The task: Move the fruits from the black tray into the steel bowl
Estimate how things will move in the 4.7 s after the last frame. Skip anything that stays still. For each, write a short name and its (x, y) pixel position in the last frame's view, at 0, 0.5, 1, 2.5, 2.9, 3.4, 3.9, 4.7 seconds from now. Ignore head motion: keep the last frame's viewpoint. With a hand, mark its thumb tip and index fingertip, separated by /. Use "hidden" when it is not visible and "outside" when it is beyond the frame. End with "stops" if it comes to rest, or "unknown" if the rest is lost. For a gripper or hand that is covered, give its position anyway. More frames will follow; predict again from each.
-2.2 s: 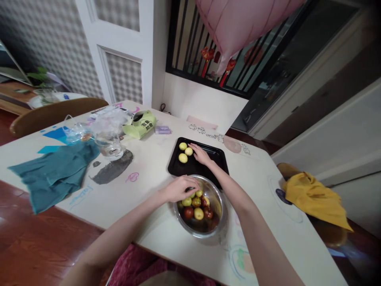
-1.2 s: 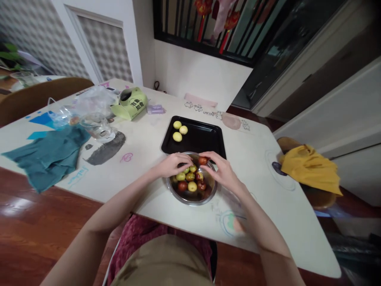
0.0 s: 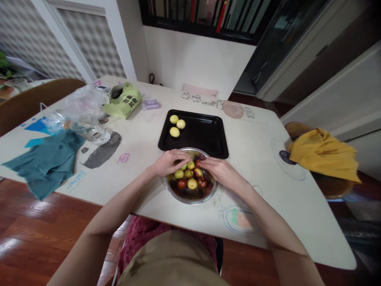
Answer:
yellow lemon: (181, 124) (181, 124) (181, 124) (181, 124) (184, 128) (189, 134) (197, 162) (194, 167)
yellow lemon: (174, 132) (174, 132) (174, 132) (174, 132) (174, 135) (172, 138) stops
left hand: (188, 163)/(193, 164) (188, 163)/(193, 164) (188, 161)/(192, 162) (178, 141)/(179, 128) (176, 142)/(177, 129) (174, 143)/(176, 133) stops
right hand: (206, 168)/(195, 168) (203, 172)/(193, 173) (185, 189)/(171, 184) (186, 129)/(179, 119) (184, 129)/(178, 119) (188, 137)/(185, 131) (196, 167)/(189, 158) (195, 174)/(185, 165)

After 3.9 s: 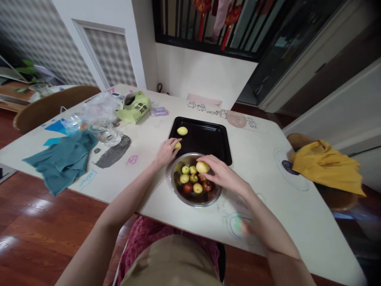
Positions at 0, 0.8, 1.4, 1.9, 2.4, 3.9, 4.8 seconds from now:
yellow lemon: (177, 145) (178, 145) (194, 159) (193, 160) (190, 167) (187, 171) (187, 171)
left hand: (179, 148)/(182, 140) (181, 148)/(181, 139) (196, 167)/(195, 155) (196, 170)/(196, 157) (190, 175)/(193, 165) (188, 155)/(191, 149) (178, 145)/(182, 138)
right hand: (201, 172)/(195, 162) (200, 178)/(190, 169) (199, 168)/(197, 156) (196, 174)/(195, 162) (200, 177)/(195, 167) (202, 178)/(194, 164) (184, 137)/(177, 129)

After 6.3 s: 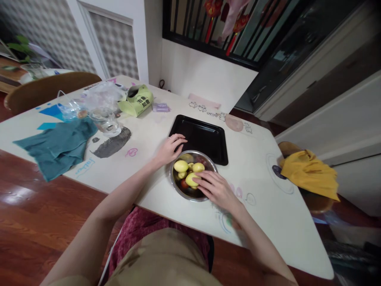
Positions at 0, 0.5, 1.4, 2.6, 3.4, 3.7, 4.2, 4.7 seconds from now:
yellow lemon: (198, 168) (198, 168) (198, 168) (198, 168) (198, 168) (198, 168) (199, 165) (197, 158)
yellow lemon: (192, 180) (193, 179) (193, 178) (193, 178) (193, 178) (193, 178) (193, 173) (194, 167)
left hand: (183, 145)/(188, 143) (184, 168)/(189, 157) (186, 172)/(194, 165) (183, 144)/(185, 145) (187, 149)/(191, 153) (188, 148)/(193, 153) (184, 141)/(190, 149) (191, 158)/(199, 156)
right hand: (200, 186)/(192, 181) (202, 185)/(198, 178) (197, 194)/(192, 183) (218, 171)/(213, 166) (192, 198)/(197, 198) (195, 194)/(195, 195) (197, 188)/(199, 193) (202, 181)/(205, 186)

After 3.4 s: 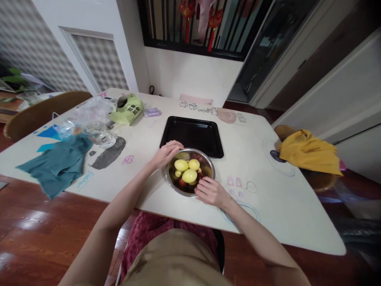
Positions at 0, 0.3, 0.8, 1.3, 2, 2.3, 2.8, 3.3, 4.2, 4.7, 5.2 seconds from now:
steel bowl: (190, 172) (190, 172) (190, 170) (191, 167) (195, 139) (196, 137) (201, 137) (209, 135) (188, 176) (192, 173) (192, 173)
yellow lemon: (194, 164) (194, 164) (193, 162) (190, 155) hidden hidden hidden hidden (189, 132) stops
yellow lemon: (181, 165) (181, 165) (180, 162) (177, 159) hidden hidden hidden (182, 142) stops
yellow lemon: (189, 176) (189, 176) (189, 171) (188, 164) hidden hidden hidden (189, 138) stops
green jujube: (178, 173) (178, 173) (177, 172) (176, 170) hidden hidden hidden (185, 149) stops
dark red jujube: (182, 182) (182, 182) (183, 178) hidden hidden hidden hidden hidden (186, 125) stops
left hand: (179, 148)/(185, 151) (179, 147)/(186, 151) (176, 141)/(184, 148) (183, 156)/(192, 153) (189, 142)/(194, 135) (188, 141)/(192, 136) (185, 139)/(188, 133) (181, 134)/(182, 130) (170, 137)/(177, 136) (171, 141)/(178, 143) (174, 150)/(181, 153)
right hand: (191, 195)/(196, 194) (193, 190)/(195, 192) (193, 185)/(197, 189) (196, 176)/(201, 182) (193, 124)/(198, 132) (193, 117)/(203, 125) (197, 115)/(204, 123) (220, 111)/(220, 123) (194, 192)/(196, 193) (207, 153)/(203, 155) (198, 150)/(194, 147)

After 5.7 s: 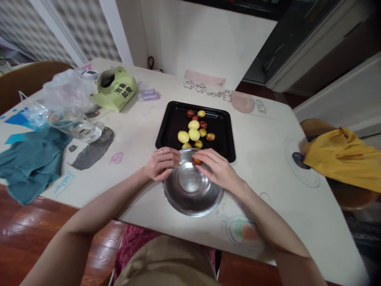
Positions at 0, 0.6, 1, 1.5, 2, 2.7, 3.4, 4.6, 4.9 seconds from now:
red jujube: (197, 160) (195, 167) (192, 171) (185, 191) (188, 182) (194, 171) stops
right hand: (198, 164)/(191, 158) (198, 170)/(194, 172) (197, 173)/(193, 171) (189, 192)/(180, 184) (190, 187)/(183, 184) (194, 175)/(188, 171) (195, 174)/(188, 170) (215, 146)/(207, 136) (213, 146)/(207, 139)

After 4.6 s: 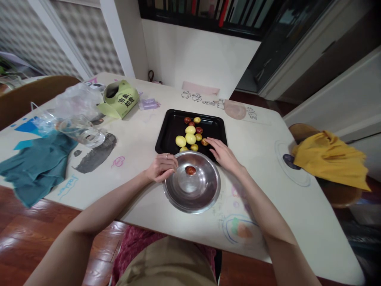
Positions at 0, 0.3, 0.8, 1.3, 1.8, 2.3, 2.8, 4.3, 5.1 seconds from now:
mottled red-yellow jujube: (205, 142) (205, 144) (201, 148) (205, 146) (192, 166) (188, 170) (182, 174) stops
yellow-green jujube: (198, 137) (198, 137) (198, 137) (198, 137) (198, 137) (198, 137) (198, 137) (201, 143) (192, 176)
left hand: (174, 171)/(176, 175) (174, 170)/(179, 174) (174, 170)/(182, 172) (174, 170)/(180, 173) (174, 170)/(183, 171) (170, 167)/(180, 169) (169, 166)/(180, 167) (170, 166)/(181, 170) (170, 167)/(181, 171)
right hand: (211, 149)/(203, 140) (208, 149)/(203, 143) (203, 152)/(197, 147) (204, 152)/(202, 144) (192, 171)/(186, 163) (188, 176)/(181, 170) (182, 180)/(179, 174) (202, 146)/(199, 141) (192, 180)/(186, 175)

